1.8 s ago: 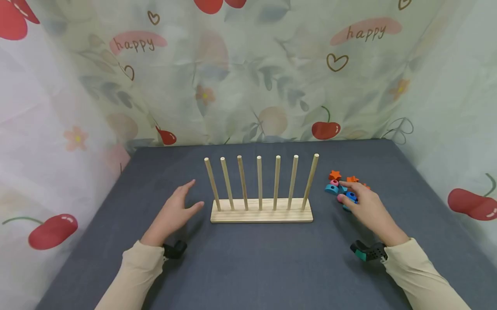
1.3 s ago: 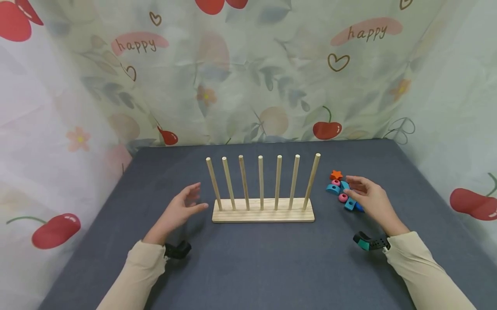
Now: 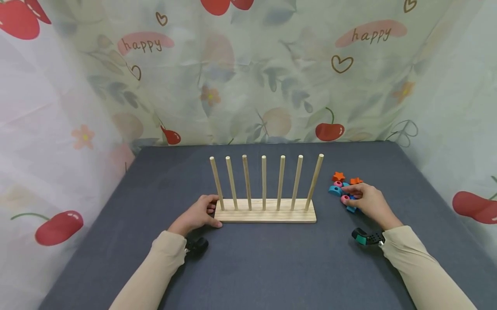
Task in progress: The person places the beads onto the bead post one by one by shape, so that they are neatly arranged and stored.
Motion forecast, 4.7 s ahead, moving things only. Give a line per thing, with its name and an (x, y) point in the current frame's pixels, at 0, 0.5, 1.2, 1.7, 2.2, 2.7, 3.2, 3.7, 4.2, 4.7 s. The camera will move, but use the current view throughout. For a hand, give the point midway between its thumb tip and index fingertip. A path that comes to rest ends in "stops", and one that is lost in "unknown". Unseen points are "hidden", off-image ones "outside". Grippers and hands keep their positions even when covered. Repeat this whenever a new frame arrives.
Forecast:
pink round bead: (345, 199) (345, 199) (344, 195) (336, 175) (327, 152) (285, 144) (257, 146) (248, 154) (244, 154) (244, 162)
right hand: (337, 193) (337, 195) (337, 191) (329, 171) (321, 151) (280, 145) (252, 146) (243, 154) (241, 154) (244, 161)

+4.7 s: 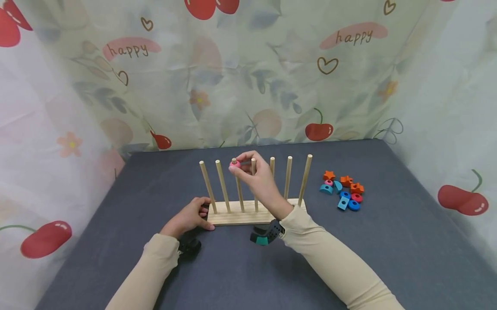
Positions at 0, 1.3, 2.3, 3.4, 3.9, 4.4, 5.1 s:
pink round bead: (235, 164) (242, 205) (242, 209) stops
right hand: (235, 164) (241, 201) (242, 204) (267, 211) (312, 187) (330, 168) (325, 180)

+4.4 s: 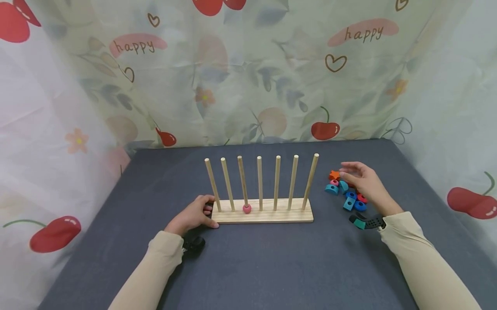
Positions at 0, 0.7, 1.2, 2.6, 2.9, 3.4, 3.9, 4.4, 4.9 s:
pink round bead: (334, 183) (334, 182) (334, 182) (336, 158) (337, 146) (300, 134) (262, 137) (243, 149) (240, 156)
right hand: (336, 168) (331, 180) (330, 182) (330, 156) (333, 144) (297, 135) (260, 140) (240, 150) (239, 156)

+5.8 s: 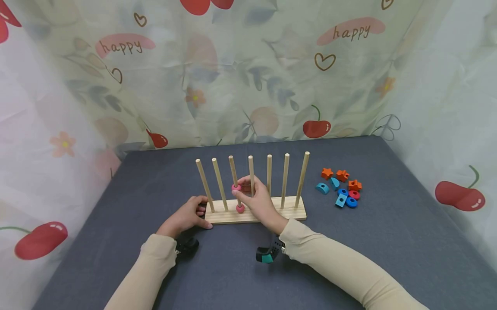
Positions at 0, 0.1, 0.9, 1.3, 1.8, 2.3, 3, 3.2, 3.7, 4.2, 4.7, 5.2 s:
pink round bead: (236, 189) (237, 191) (240, 204) stops
light blue semicircle bead: (322, 188) (322, 188) (322, 188) (322, 188) (322, 188) (322, 188) (322, 188) (322, 188) (322, 188) (322, 187) (316, 181) (318, 151)
right hand: (236, 186) (236, 190) (239, 202) (238, 201) (240, 198) (257, 211) (313, 185) (317, 177) (317, 183) (317, 185) (313, 180) (315, 152)

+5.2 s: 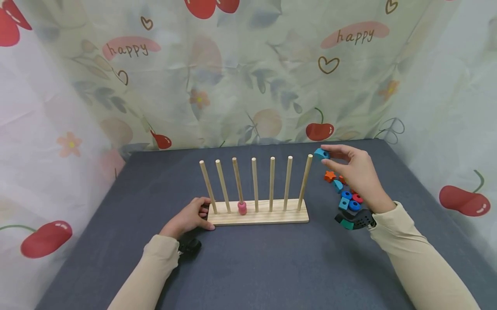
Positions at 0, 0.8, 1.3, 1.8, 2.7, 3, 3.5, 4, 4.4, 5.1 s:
light blue semicircle bead: (321, 154) (291, 133) (267, 141) (257, 154) (254, 159) (255, 159) (255, 170) (257, 189) (257, 201) (257, 208)
right hand: (318, 155) (293, 133) (269, 141) (258, 154) (254, 158) (255, 159) (256, 169) (257, 186) (258, 197) (258, 202)

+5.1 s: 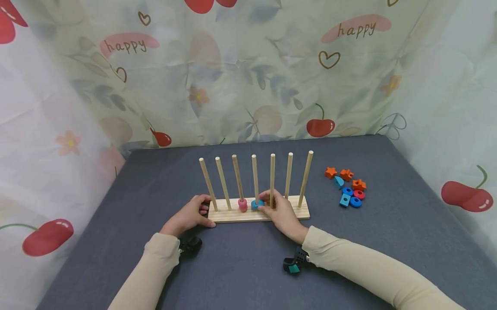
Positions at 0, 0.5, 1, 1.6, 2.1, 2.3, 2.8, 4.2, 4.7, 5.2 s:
light blue semicircle bead: (345, 200) (345, 200) (345, 200) (345, 200) (345, 200) (345, 200) (345, 200) (340, 185) (331, 176) (330, 167)
right hand: (258, 200) (259, 201) (259, 202) (262, 201) (285, 208) (307, 201) (342, 191) (333, 183) (326, 173) (324, 160)

